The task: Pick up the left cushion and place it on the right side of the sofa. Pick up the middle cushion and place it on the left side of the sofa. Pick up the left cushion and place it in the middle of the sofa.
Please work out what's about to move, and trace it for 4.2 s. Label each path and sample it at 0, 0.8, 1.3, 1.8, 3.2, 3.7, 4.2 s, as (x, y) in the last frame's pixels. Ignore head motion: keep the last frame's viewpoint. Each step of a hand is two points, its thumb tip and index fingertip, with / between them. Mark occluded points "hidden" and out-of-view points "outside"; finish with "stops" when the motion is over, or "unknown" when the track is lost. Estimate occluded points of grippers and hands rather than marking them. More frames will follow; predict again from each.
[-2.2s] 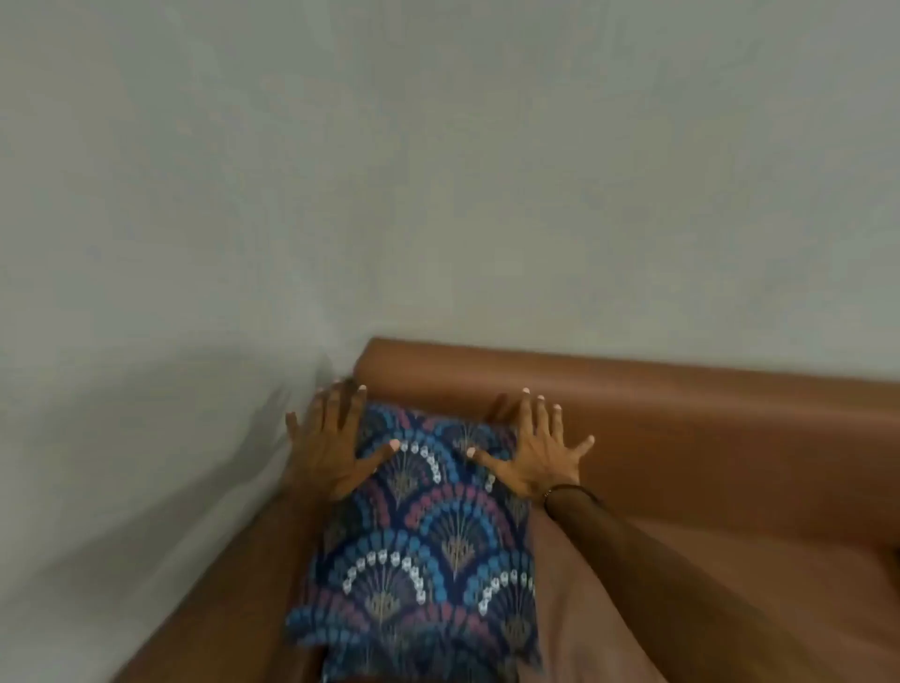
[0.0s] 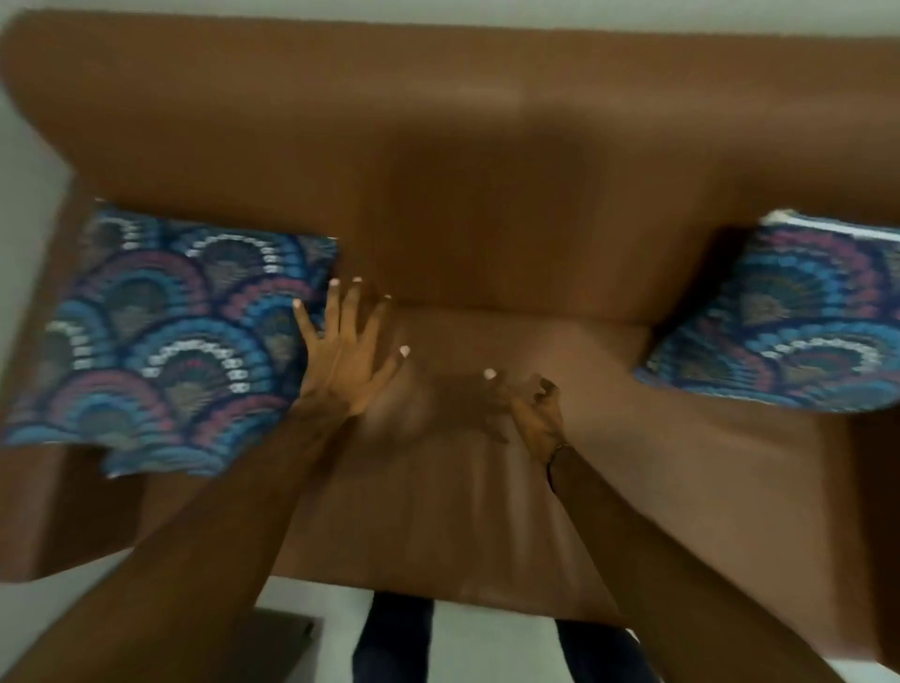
blue fan-patterned cushion: (180, 331) (199, 331) (511, 284) (544, 303) (544, 303) (544, 303) (519, 297)
blue fan-patterned cushion: (166, 460) (166, 460) (166, 460) (166, 460) (249, 267) (226, 274) (226, 274)
left hand: (411, 349)/(387, 305) (117, 275)/(96, 263) (428, 308)/(385, 252) (304, 354)/(279, 325) (141, 304)/(104, 278) (405, 355)/(370, 294) (465, 336)/(416, 281)
right hand: (490, 381)/(532, 379) (243, 320)/(276, 309) (539, 341)/(588, 308) (462, 391)/(474, 390) (230, 324)/(285, 270) (498, 378)/(539, 373) (557, 346)/(620, 310)

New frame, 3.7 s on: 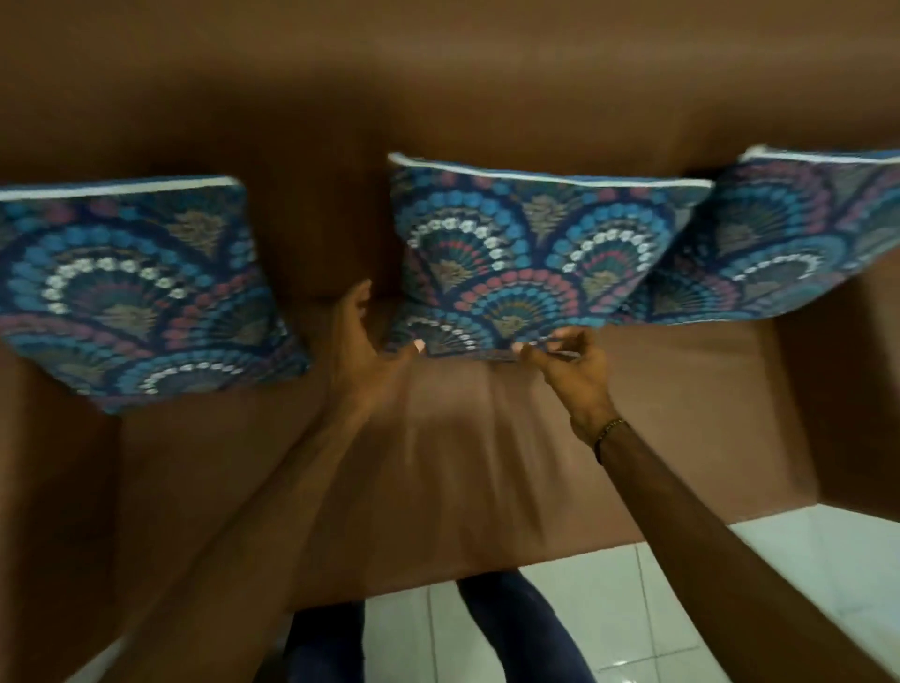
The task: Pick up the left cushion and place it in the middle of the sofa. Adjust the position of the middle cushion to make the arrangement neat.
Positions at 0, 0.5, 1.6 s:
blue fan-patterned cushion: (780, 239) (780, 239) (879, 227)
blue fan-patterned cushion: (523, 260) (505, 262) (596, 256)
left hand: (418, 342)/(361, 285) (470, 311)/(404, 263) (757, 283)/(695, 225)
right hand: (517, 345)/(553, 332) (562, 302)/(605, 258) (852, 248)/(891, 227)

